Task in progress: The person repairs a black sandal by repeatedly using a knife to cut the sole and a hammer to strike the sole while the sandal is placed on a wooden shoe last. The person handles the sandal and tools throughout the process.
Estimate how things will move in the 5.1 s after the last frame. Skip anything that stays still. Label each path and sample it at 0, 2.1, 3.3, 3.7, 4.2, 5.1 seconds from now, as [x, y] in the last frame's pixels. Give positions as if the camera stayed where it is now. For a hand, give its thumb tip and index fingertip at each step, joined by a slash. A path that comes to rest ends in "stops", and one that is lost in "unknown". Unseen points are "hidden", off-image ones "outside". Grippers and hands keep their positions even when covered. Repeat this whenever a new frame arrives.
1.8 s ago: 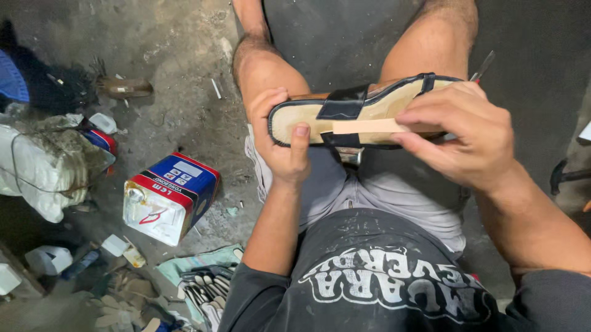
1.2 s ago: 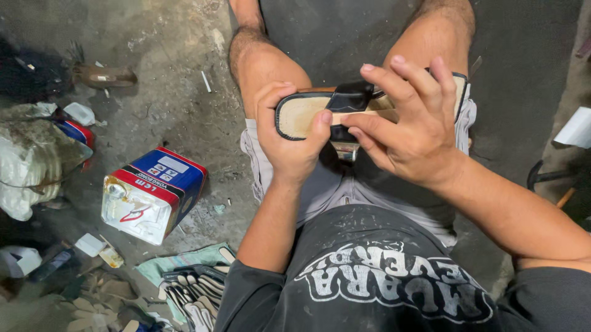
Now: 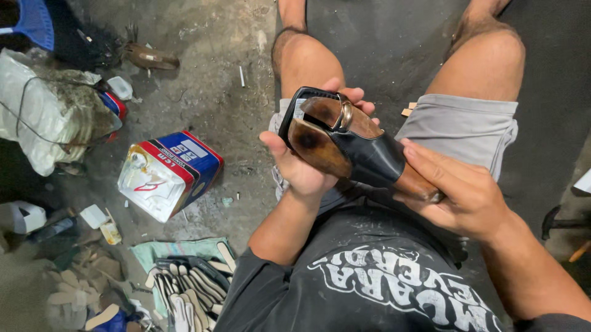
black sandal: hidden hidden [454, 149] [447, 181] [428, 208] [389, 230]
wooden shoe last: [356, 152] [476, 170] [406, 152] [404, 205] [410, 231] [405, 207]
left hand: [248, 136]/[328, 83] [451, 129]/[450, 103] [351, 135]/[403, 106] [367, 129]/[437, 161] [373, 154]/[422, 161] [410, 223]/[436, 119]
right hand: [411, 195]/[417, 145] outside [437, 199]/[454, 176] [478, 172]/[464, 143] [481, 163]/[522, 111] [454, 203]/[473, 180]

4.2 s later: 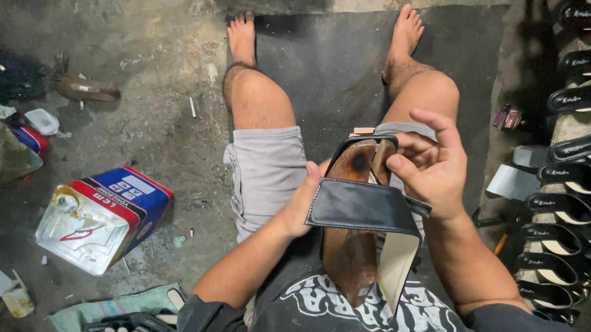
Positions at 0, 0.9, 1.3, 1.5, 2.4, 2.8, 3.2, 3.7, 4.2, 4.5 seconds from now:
black sandal: [362, 203] [331, 222] [323, 225] [323, 224] [328, 214] [335, 193] [346, 207] [339, 211] [357, 206] [362, 211]
wooden shoe last: [351, 226] [340, 199] [352, 201] [354, 200] [343, 192] [339, 210] [337, 203] [334, 203] [352, 198] [353, 203]
left hand: [311, 161]/[353, 166] [346, 212]/[352, 125] [347, 211]/[357, 131] [350, 210]/[358, 131] [349, 192]/[356, 118] [348, 159]/[351, 118] [342, 187]/[344, 128] [348, 176]/[342, 138] [329, 186]/[321, 154] [325, 223]/[321, 226]
right hand: [393, 159]/[412, 117] [376, 189]/[387, 170] [380, 172]/[382, 165] [379, 173]/[379, 165] [361, 185]/[364, 151] [363, 241]/[342, 178] [393, 214]/[366, 191] [373, 227]/[364, 194] [380, 218]/[394, 217] [384, 225]/[398, 223]

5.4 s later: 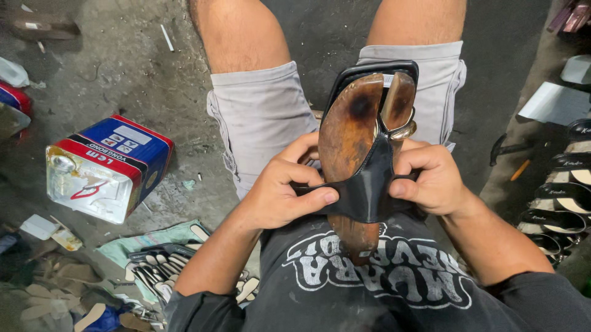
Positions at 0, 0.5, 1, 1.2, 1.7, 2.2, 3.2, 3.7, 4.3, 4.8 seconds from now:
black sandal: [369, 180] [410, 165] [413, 169] [426, 184] [440, 195] [374, 176] [315, 169] [326, 116] [329, 127] [352, 130]
wooden shoe last: [360, 166] [408, 157] [410, 160] [427, 174] [448, 205] [371, 159] [311, 158] [327, 183] [342, 153] [356, 125]
left hand: [332, 198]/[323, 200] [348, 171]/[350, 176] [354, 174]/[347, 180] [362, 187]/[356, 178] [357, 217]/[403, 196] [317, 174]/[340, 141] [286, 193]/[311, 134] [318, 173]/[298, 95] [340, 190]/[294, 104] [361, 168]/[352, 140]
right hand: [394, 188]/[408, 186] [424, 144]/[406, 136] [430, 147]/[409, 144] [445, 161]/[424, 162] [455, 176]/[438, 191] [390, 180]/[400, 175] [355, 170]/[360, 174] [350, 177]/[338, 145] [355, 187]/[357, 149] [376, 177]/[382, 158]

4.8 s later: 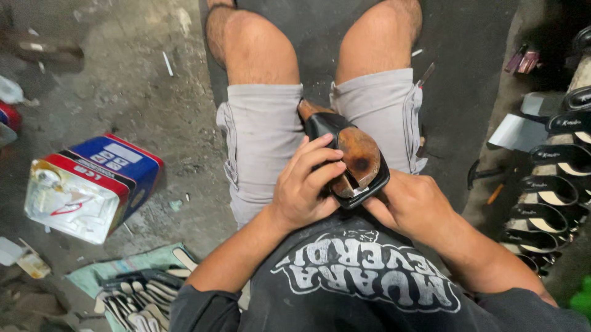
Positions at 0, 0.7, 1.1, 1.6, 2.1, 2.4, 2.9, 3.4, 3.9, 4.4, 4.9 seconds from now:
black sandal: [340, 152] [335, 149] [353, 120] [357, 109] [366, 112] [373, 120] [360, 126] [356, 129] [363, 120] stops
wooden shoe last: [344, 148] [339, 153] [355, 91] [362, 85] [368, 79] [372, 75] [359, 85] [346, 80] [354, 78] stops
red utility knife: [424, 77] [424, 77] [424, 77] [407, 107] [459, 76] [445, 123] [389, 129] [397, 143] [364, 160] stops
left hand: [348, 186]/[340, 157] [340, 187]/[327, 168] [337, 135]/[321, 106] [340, 91]/[336, 82] [358, 107]/[351, 104] [370, 133]/[362, 121] [362, 148]/[351, 135] [351, 138]/[346, 132] [356, 139]/[352, 133] stops
right hand: [361, 195]/[367, 178] [347, 200]/[347, 185] [411, 167]/[412, 154] [399, 105]/[410, 113] [444, 88]/[458, 77] [402, 143]/[404, 133] [368, 147]/[372, 144] [380, 159]/[377, 140] [367, 176]/[361, 163] [367, 175]/[356, 173] [369, 173]/[354, 173]

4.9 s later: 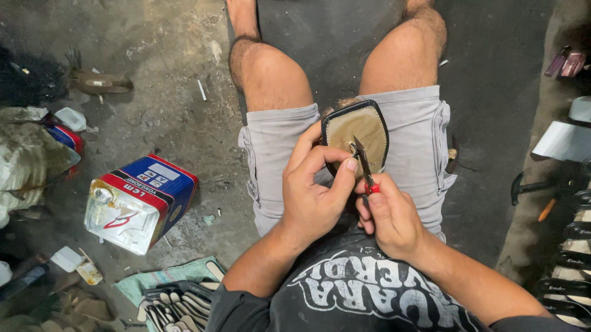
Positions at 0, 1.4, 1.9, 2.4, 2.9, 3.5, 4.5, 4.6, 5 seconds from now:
black sandal: [356, 140] [384, 148] [376, 137] [372, 122] [352, 98] [346, 121] [346, 121] [346, 117] [340, 125]
wooden shoe last: [346, 102] [400, 98] [403, 90] [353, 116] [353, 75] [355, 94] [355, 99] [352, 94] hidden
red utility knife: [368, 173] [468, 114] [485, 124] [452, 103] stops
wooden-handled cobbler hammer: [452, 154] [452, 154] [455, 153] [457, 152] [475, 126] [471, 151] [449, 161] [492, 216] [415, 214]
left hand: [351, 161]/[346, 156] [373, 151]/[363, 154] [370, 119]/[364, 93] [326, 163]/[334, 97] [293, 113]/[263, 90] [290, 122]/[270, 106] [293, 112]/[277, 99] [291, 111]/[275, 98] [291, 114]/[276, 102]
right hand: [374, 192]/[361, 191] [390, 146]/[431, 126] [470, 115]/[469, 118] [430, 135]/[448, 132] [464, 135]/[485, 118] [473, 188]/[486, 154] [451, 202]/[461, 166] [444, 211]/[451, 176] [396, 206]/[381, 188]

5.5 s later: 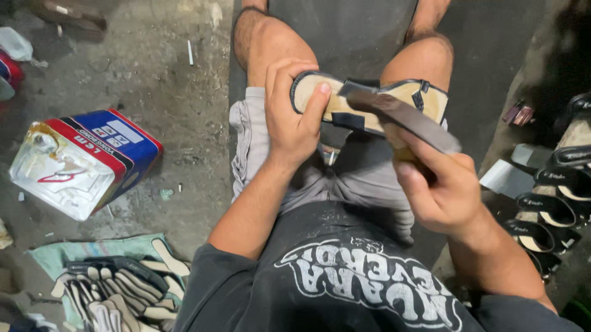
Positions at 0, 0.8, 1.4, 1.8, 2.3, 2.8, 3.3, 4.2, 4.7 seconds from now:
black sandal: [369, 103] [353, 91] [335, 109] [338, 113] [385, 93] [373, 95] [373, 95] [359, 116] [240, 82]
wooden shoe last: hidden hidden [315, 70] [317, 77] [354, 58] [351, 67] [348, 65] [362, 125] [344, 202]
wooden-handled cobbler hammer: [402, 129] [500, 110] [392, 152] [384, 157] hidden hidden hidden hidden hidden
flat beige shank strip: [408, 96] [408, 96] [408, 96] [414, 104] [450, 91] [407, 82] [412, 80] hidden hidden
left hand: [323, 82]/[312, 66] [297, 74]/[282, 54] [311, 76]/[284, 57] [315, 84]/[287, 66] [335, 75]/[319, 52] [348, 92]/[326, 58] [344, 86]/[325, 61] [264, 87]/[331, 43] [119, 54]/outside
right hand: [410, 161]/[403, 124] [467, 140]/[488, 115] [391, 140]/[393, 142] [407, 112]/[411, 110] [452, 120]/[449, 117] [397, 105]/[407, 95] [398, 117]/[409, 108] [387, 173]/[419, 143] [388, 212]/[385, 168]

